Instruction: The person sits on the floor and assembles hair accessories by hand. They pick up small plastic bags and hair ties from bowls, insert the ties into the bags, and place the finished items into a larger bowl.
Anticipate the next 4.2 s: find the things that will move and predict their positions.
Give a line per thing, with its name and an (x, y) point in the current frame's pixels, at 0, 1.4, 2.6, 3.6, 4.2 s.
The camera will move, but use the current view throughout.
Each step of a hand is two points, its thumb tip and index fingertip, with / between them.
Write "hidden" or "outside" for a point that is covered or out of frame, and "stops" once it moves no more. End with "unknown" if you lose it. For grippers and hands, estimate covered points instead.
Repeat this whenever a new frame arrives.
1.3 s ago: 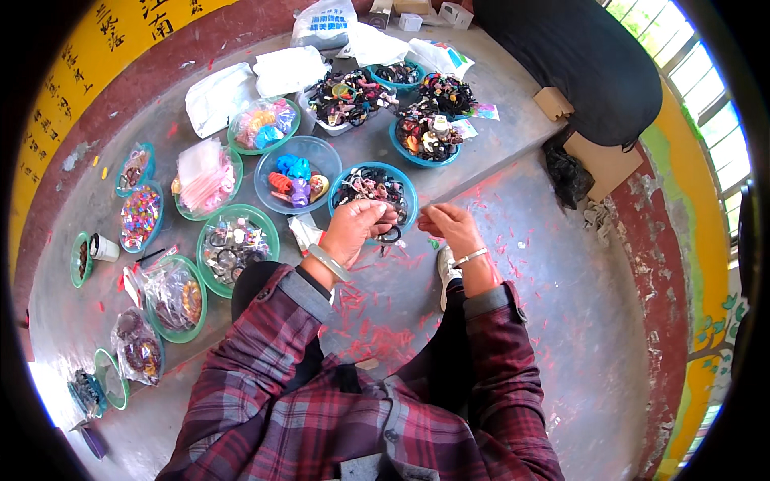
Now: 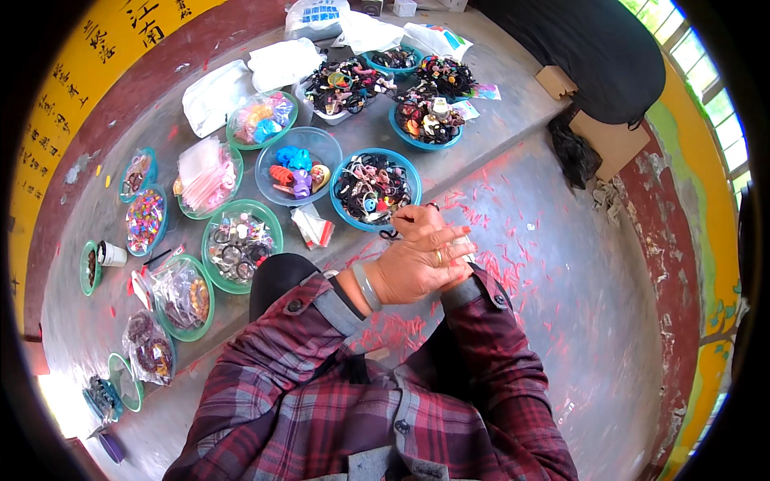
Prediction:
bunch of black hair ties: (390, 233) (439, 209) (437, 209) (409, 227) (409, 227)
left hand: (446, 273)/(464, 270) (417, 250)/(421, 233) (409, 217)/(416, 221) (398, 204)/(404, 205) (398, 206)/(404, 205)
right hand: (399, 224)/(399, 223) (452, 191)/(449, 190) (449, 192)/(447, 191) (417, 209)/(417, 207) (419, 209)/(417, 205)

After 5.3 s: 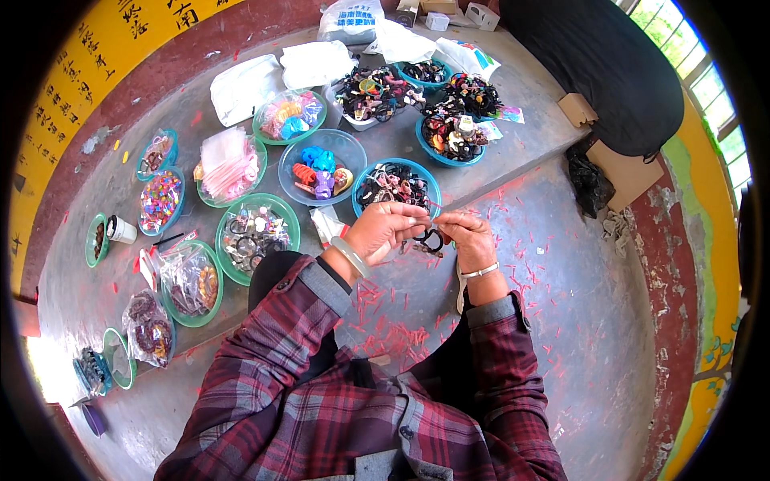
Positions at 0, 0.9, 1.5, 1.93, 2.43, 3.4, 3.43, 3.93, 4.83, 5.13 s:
bunch of black hair ties: (430, 242) (422, 230) (429, 241) (429, 240) (420, 230) (412, 236) (413, 236) (418, 228) (306, 195) (241, 213)
left hand: (413, 214)/(426, 214) (414, 210)/(421, 211) (421, 214)/(430, 217) (418, 209)/(428, 216) (400, 201)/(411, 206) (409, 212)/(411, 212) (408, 212)/(410, 212) (405, 202)/(409, 202) (288, 181)/(293, 181) (224, 207)/(226, 205)
right hand: (445, 225)/(439, 220) (450, 216)/(444, 206) (438, 223)/(439, 220) (441, 220)/(440, 218) (457, 207)/(447, 208) (431, 242)/(428, 234) (432, 241)/(429, 233) (436, 231)/(437, 226) (440, 223)/(430, 221) (434, 225)/(426, 225)

